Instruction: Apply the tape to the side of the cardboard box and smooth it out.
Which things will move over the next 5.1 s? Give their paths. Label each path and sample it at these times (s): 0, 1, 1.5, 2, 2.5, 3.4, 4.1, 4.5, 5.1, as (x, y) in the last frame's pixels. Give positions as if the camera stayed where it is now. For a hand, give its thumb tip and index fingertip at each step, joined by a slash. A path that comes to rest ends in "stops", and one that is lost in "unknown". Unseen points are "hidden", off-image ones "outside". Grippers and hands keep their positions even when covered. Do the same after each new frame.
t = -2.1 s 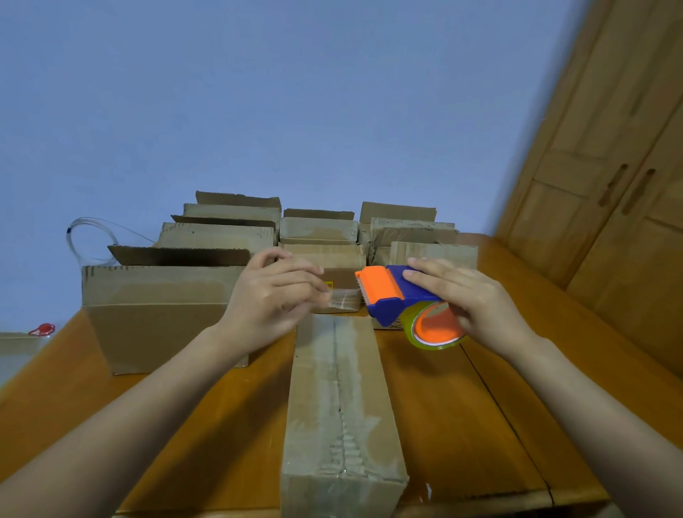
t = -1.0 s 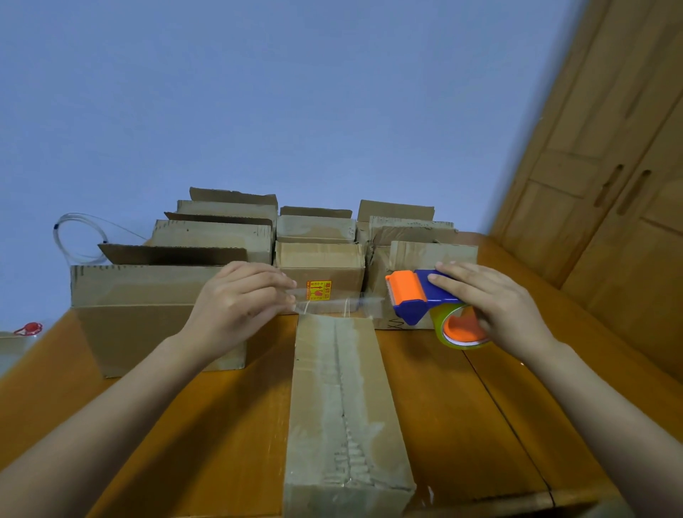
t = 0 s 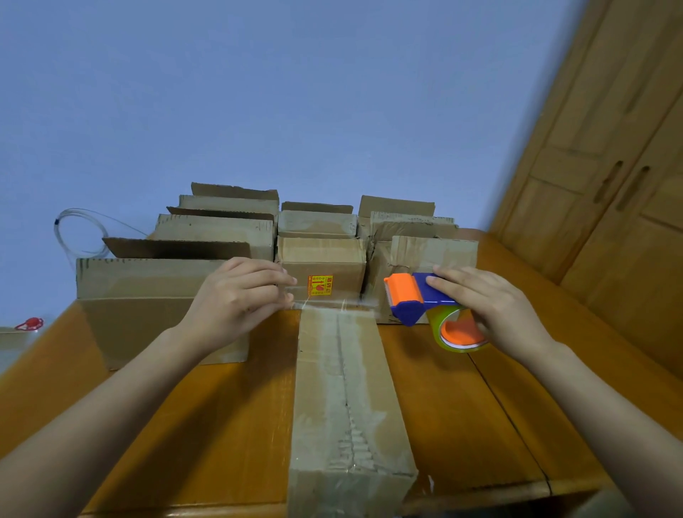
blue and orange tape gun: (435, 305) (426, 306) (423, 315) (414, 332) (413, 335) (412, 348) (392, 392) (385, 396) (390, 423)
closed taped cardboard box: (348, 414) (348, 414) (348, 414) (348, 414) (348, 414) (333, 432) (271, 432) (263, 416) (262, 416)
left hand: (290, 296)/(289, 298) (289, 298)/(287, 301) (289, 305)/(286, 312) (293, 319)/(289, 325) (291, 353)/(304, 320) (417, 389)/(357, 315) (336, 381)/(352, 320) (323, 370)/(357, 320) (320, 369)/(354, 321)
right hand: (460, 315)/(430, 274) (449, 315)/(419, 277) (447, 328)/(418, 286) (432, 339)/(413, 299) (434, 342)/(413, 299) (444, 361)/(418, 315) (411, 429)/(403, 353) (399, 434)/(392, 359) (413, 436)/(400, 365)

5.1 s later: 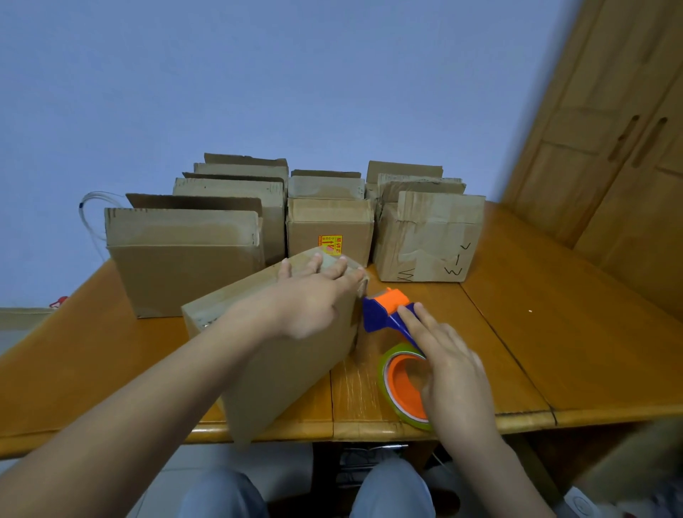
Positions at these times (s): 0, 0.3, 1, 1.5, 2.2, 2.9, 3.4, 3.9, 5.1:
blue and orange tape gun: (397, 350) (398, 345) (398, 356) (404, 345) (432, 343) (464, 330) (450, 332) (440, 324) (393, 335)
closed taped cardboard box: (277, 344) (277, 344) (280, 344) (280, 343) (279, 342) (268, 337) (263, 328) stops
left hand: (330, 304)/(361, 261) (332, 305)/(362, 261) (332, 304)/(363, 260) (333, 305)/(365, 262) (330, 304)/(367, 261) (368, 317)/(365, 272) (360, 324)/(364, 276) (358, 303)/(354, 273) (340, 267)/(342, 252)
right hand: (420, 365)/(405, 296) (416, 354)/(409, 287) (417, 373)/(413, 305) (428, 344)/(396, 277) (435, 328)/(400, 292) (492, 325)/(450, 268) (471, 328)/(444, 271) (454, 321)/(433, 268) (408, 348)/(386, 313)

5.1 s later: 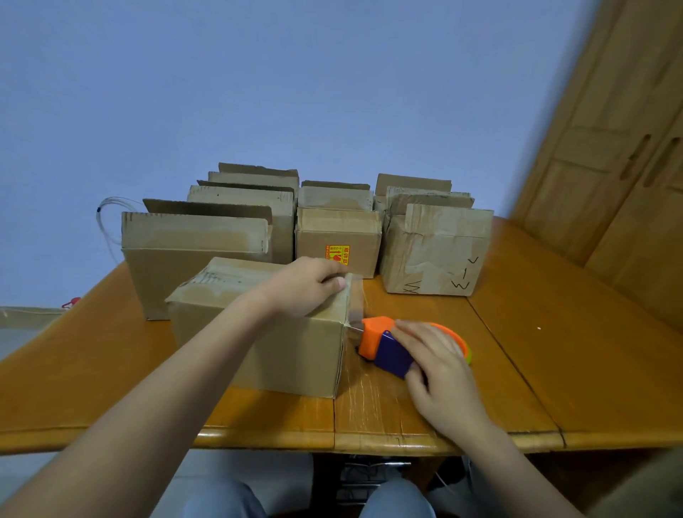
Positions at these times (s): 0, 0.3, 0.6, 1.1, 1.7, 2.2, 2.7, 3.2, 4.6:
blue and orange tape gun: (397, 346) (428, 352) stops
right hand: (412, 360)/(390, 324) (377, 316)/(358, 271) (363, 340)/(352, 286) (371, 334)/(353, 297) (352, 283)/(347, 272) (352, 283)/(348, 282) (372, 324)/(346, 283) (340, 341)/(343, 316) (342, 305)/(373, 243)

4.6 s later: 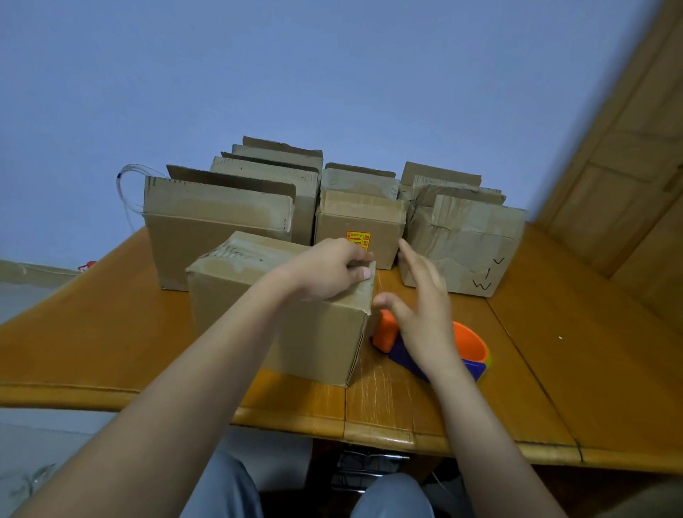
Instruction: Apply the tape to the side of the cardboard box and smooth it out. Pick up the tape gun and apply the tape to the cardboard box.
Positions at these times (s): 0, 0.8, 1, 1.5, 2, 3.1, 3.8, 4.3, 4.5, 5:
blue and orange tape gun: (459, 348) (459, 348) (459, 348) (459, 348) (459, 348) (459, 348) (423, 342) (453, 225) (456, 205) (439, 213)
closed taped cardboard box: (284, 311) (280, 303) (277, 299) (253, 306) (277, 322) (304, 309) (309, 290) (310, 276) stops
left hand: (369, 268)/(372, 252) (371, 268)/(374, 254) (374, 269)/(377, 254) (326, 262)/(321, 251) (323, 306)/(334, 264) (349, 288)/(337, 246) (345, 273)/(342, 238) (404, 249)/(393, 161) (423, 243)/(453, 152) (411, 238)/(418, 187)
right hand: (364, 292)/(403, 231) (354, 297)/(375, 209) (382, 251)/(391, 214) (328, 283)/(317, 253) (322, 354)/(319, 299) (410, 295)/(409, 261) (413, 363)/(422, 322) (461, 238)/(465, 202) (451, 205)/(450, 173) (423, 201)/(424, 165)

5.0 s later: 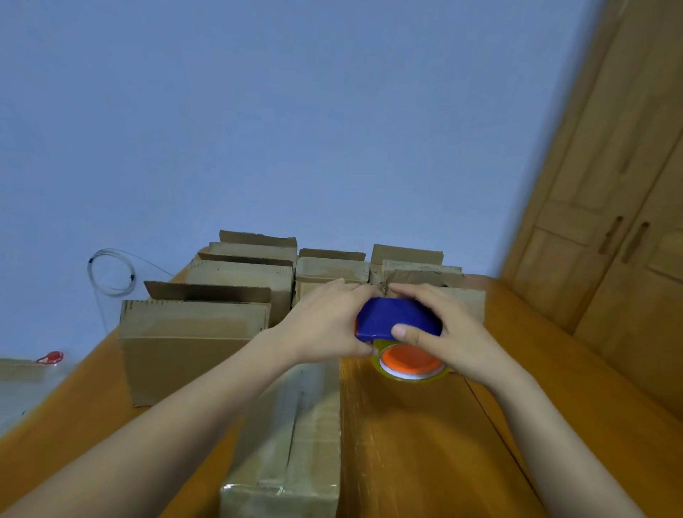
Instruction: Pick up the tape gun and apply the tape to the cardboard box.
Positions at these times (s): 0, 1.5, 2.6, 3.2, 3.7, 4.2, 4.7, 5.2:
blue and orange tape gun: (402, 332) (392, 328) (407, 339) (424, 328) (421, 317) (419, 320) (424, 338) (451, 403)
left hand: (380, 351)/(383, 299) (358, 277)/(357, 261) (362, 308)/(353, 291) (372, 350)/(363, 296) (389, 398)/(371, 318) (382, 341)/(374, 339) (389, 356)/(380, 356) (373, 354)/(367, 359)
right hand: (386, 326)/(386, 284) (397, 333)/(393, 301) (415, 339)/(408, 306) (437, 326)/(428, 292) (431, 318)/(425, 285) (425, 319)/(420, 292) (421, 333)/(418, 312) (451, 410)/(428, 375)

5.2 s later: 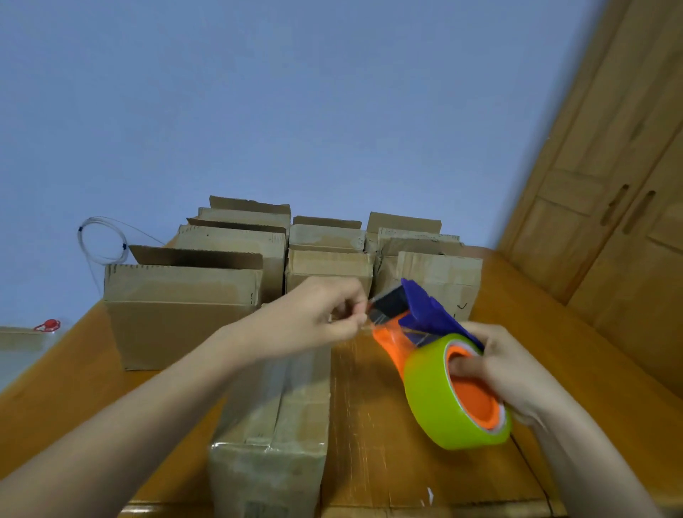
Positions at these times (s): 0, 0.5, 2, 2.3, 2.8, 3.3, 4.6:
blue and orange tape gun: (440, 363) (448, 375) (439, 382) (442, 384) (441, 382) (437, 377) (432, 359)
left hand: (363, 318)/(358, 323) (383, 308)/(379, 309) (372, 300)/(392, 293) (380, 301)/(378, 301) (381, 300)/(384, 317) (373, 323)/(379, 317) (358, 313)/(352, 289)
right hand: (442, 373)/(420, 339) (438, 384)/(428, 355) (439, 389)/(418, 355) (446, 397)/(420, 364) (441, 392)/(418, 358) (436, 385)/(416, 349) (434, 371)/(413, 344)

